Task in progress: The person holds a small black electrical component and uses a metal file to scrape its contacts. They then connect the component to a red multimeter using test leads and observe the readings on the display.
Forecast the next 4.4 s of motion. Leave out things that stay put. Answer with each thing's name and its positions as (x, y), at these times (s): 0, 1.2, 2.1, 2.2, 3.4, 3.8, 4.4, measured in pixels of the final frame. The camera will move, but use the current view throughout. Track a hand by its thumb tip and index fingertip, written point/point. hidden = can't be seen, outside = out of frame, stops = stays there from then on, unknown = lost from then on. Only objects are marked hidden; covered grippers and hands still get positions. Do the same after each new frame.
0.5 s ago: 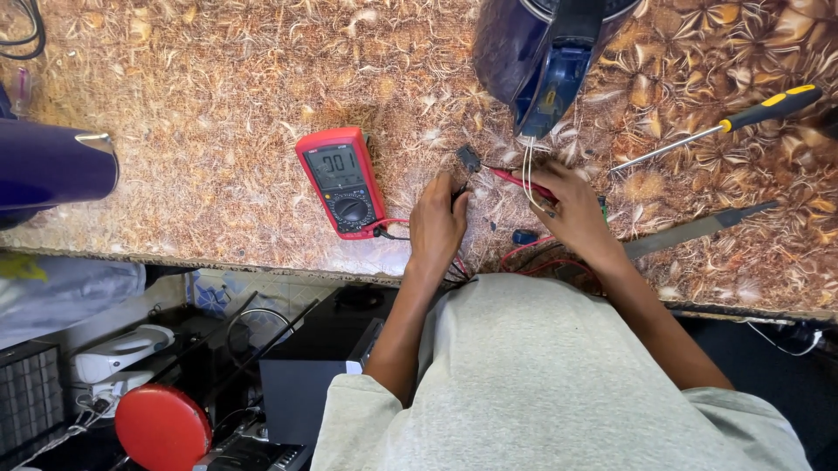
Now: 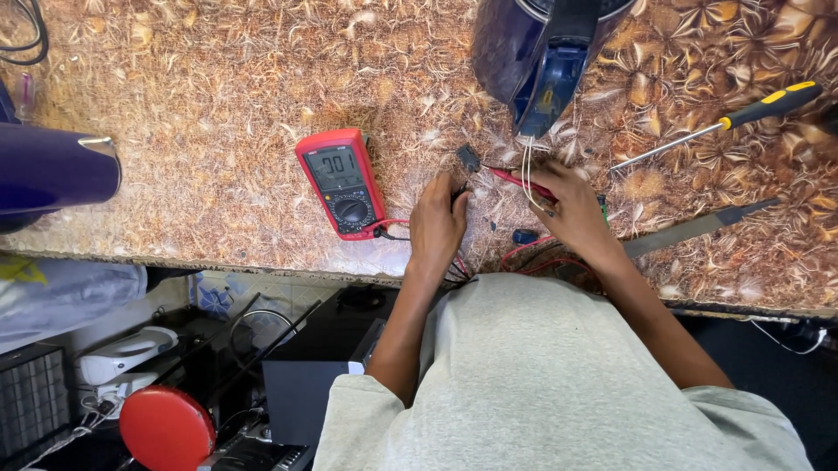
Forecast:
left hand: (469, 199)/(457, 195) (476, 201)/(479, 170) (473, 200)/(460, 193) stops

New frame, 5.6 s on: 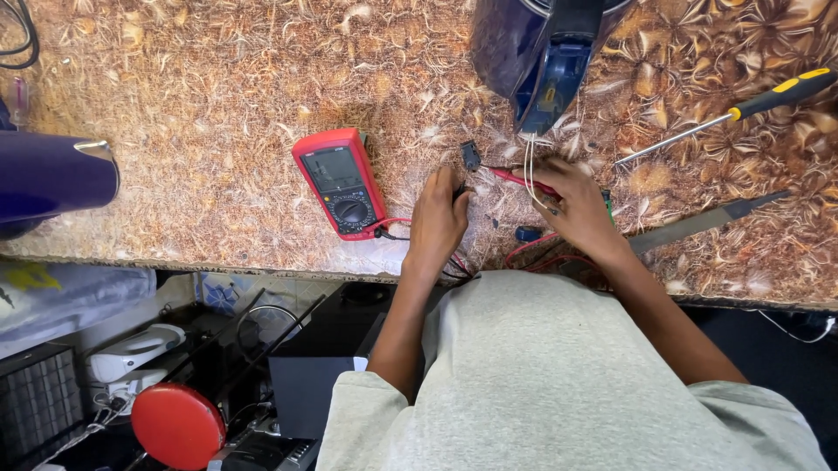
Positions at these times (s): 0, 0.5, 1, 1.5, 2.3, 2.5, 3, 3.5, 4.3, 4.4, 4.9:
left hand: (471, 199)/(458, 193) (469, 199)/(458, 192) (464, 198)/(455, 189) (466, 197)/(456, 187) (459, 199)/(456, 182) (460, 200)/(457, 183) (460, 199)/(456, 184) (459, 199)/(457, 182) (458, 200)/(457, 183) (458, 199)/(457, 182) (464, 193)/(443, 179)
right hand: (534, 192)/(530, 192) (536, 192)/(530, 185) (537, 190)/(529, 186) (535, 191)/(529, 186) (541, 194)/(528, 192) (540, 196)/(531, 193) (537, 190)/(530, 192) (538, 191)/(527, 191) (540, 193)/(526, 190) (542, 191)/(525, 192) (548, 203)/(534, 193)

